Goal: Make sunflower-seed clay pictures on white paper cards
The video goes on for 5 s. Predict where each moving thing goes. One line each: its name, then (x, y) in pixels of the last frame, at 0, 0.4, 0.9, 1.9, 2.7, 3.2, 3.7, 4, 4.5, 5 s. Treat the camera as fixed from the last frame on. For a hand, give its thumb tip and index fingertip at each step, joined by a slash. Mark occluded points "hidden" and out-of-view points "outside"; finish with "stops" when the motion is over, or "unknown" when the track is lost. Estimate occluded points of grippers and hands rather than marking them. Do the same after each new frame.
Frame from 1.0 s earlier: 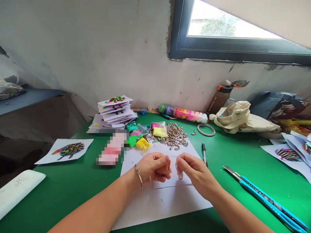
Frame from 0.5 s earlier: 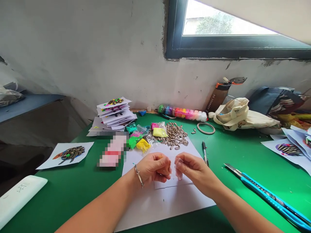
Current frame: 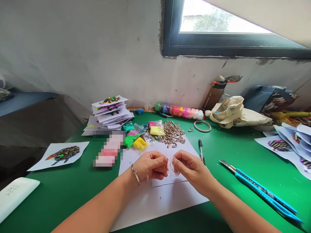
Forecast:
left hand: (169, 157)/(165, 165) (170, 159)/(165, 166) (168, 153)/(166, 165) (172, 158)/(169, 163) (175, 163)/(169, 163) (177, 165)/(172, 165) (172, 158)/(169, 162) (176, 164)/(172, 161) (173, 164)/(169, 164) (174, 162)/(168, 164)
right hand: (174, 161)/(176, 168) (173, 166)/(175, 168) (173, 160)/(180, 167) (170, 163)/(167, 161) (170, 160)/(169, 163) (171, 164)/(174, 165) (170, 159)/(172, 166) (171, 157)/(172, 162) (170, 163)/(170, 164) (169, 160)/(170, 166)

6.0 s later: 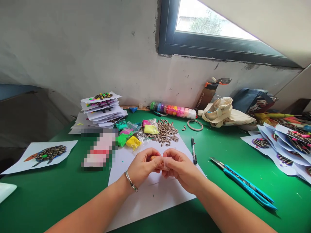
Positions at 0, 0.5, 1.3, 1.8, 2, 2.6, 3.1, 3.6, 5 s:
left hand: (166, 158)/(162, 161) (169, 160)/(164, 162) (165, 155)/(161, 160) (164, 154)/(160, 159) (168, 158)/(161, 161) (166, 155)/(161, 159) (164, 158)/(161, 160) (164, 154)/(160, 159) (160, 149)/(156, 153)
right hand: (164, 163)/(165, 161) (163, 169)/(166, 162) (162, 165)/(164, 161) (164, 159)/(165, 159) (162, 165)/(165, 163) (162, 159)/(166, 157) (161, 170)/(165, 162) (162, 163)/(164, 161) (166, 156)/(166, 156)

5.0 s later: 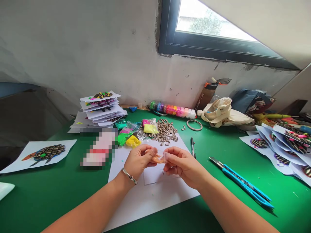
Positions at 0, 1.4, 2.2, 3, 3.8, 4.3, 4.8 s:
clear plastic bag of orange clay: (157, 159) (149, 150) (133, 132) stops
left hand: (160, 149)/(156, 153) (148, 139)/(148, 145) (131, 128)/(133, 130) (133, 119)/(126, 116) (152, 131)/(172, 127) (148, 130)/(168, 126) (145, 128)/(163, 127)
right hand: (166, 155)/(165, 155) (171, 150)/(171, 148) (183, 135)/(184, 151) (180, 140)/(177, 142) (159, 141)/(164, 122) (144, 171)/(148, 134) (176, 143)/(162, 122)

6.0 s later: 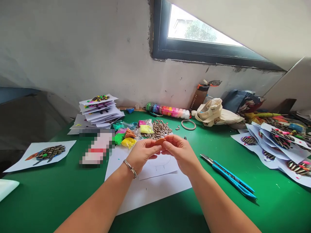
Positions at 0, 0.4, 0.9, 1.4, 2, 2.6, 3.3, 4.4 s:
orange clay piece: (160, 142) (156, 146) (156, 153) (156, 154) (156, 148) (155, 148) (156, 153) (158, 149)
left hand: (166, 145)/(164, 145) (160, 148)/(159, 151) (159, 145)/(158, 155) (159, 146)/(158, 153) (159, 150)/(157, 149) (157, 152)/(156, 152) (157, 146)/(158, 151) (156, 146)/(154, 148)
right hand: (163, 142)/(162, 141) (157, 148)/(160, 149) (157, 148)/(160, 155) (157, 148)/(160, 154) (155, 149)/(156, 154) (154, 153)/(154, 156) (156, 151)/(158, 156) (161, 147)/(160, 148)

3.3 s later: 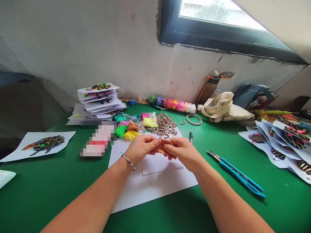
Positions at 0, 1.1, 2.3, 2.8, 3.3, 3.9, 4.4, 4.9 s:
orange clay piece: (162, 147) (164, 144) (165, 145) (158, 153) (158, 154) (161, 152) stops
left hand: (164, 140)/(163, 145) (163, 140)/(160, 142) (163, 141)/(161, 136) (149, 143)/(151, 147) (151, 151)/(150, 152) stops
right hand: (163, 145)/(164, 151) (168, 142)/(166, 142) (167, 145)/(164, 144) (160, 151)/(158, 155) (160, 151)/(159, 155) (169, 148)/(171, 153) (170, 150)/(174, 153) (173, 150)/(172, 152)

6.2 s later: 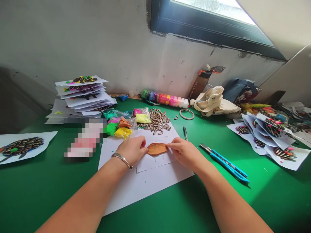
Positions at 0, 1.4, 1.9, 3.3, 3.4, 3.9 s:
orange clay piece: (157, 149) (157, 149) (157, 148) (155, 149) (153, 149) (149, 151)
right hand: (174, 149)/(163, 147) (178, 152)/(164, 152) (176, 154)/(162, 154) (158, 156)/(156, 143) (156, 159)/(153, 146) (151, 160)/(149, 149)

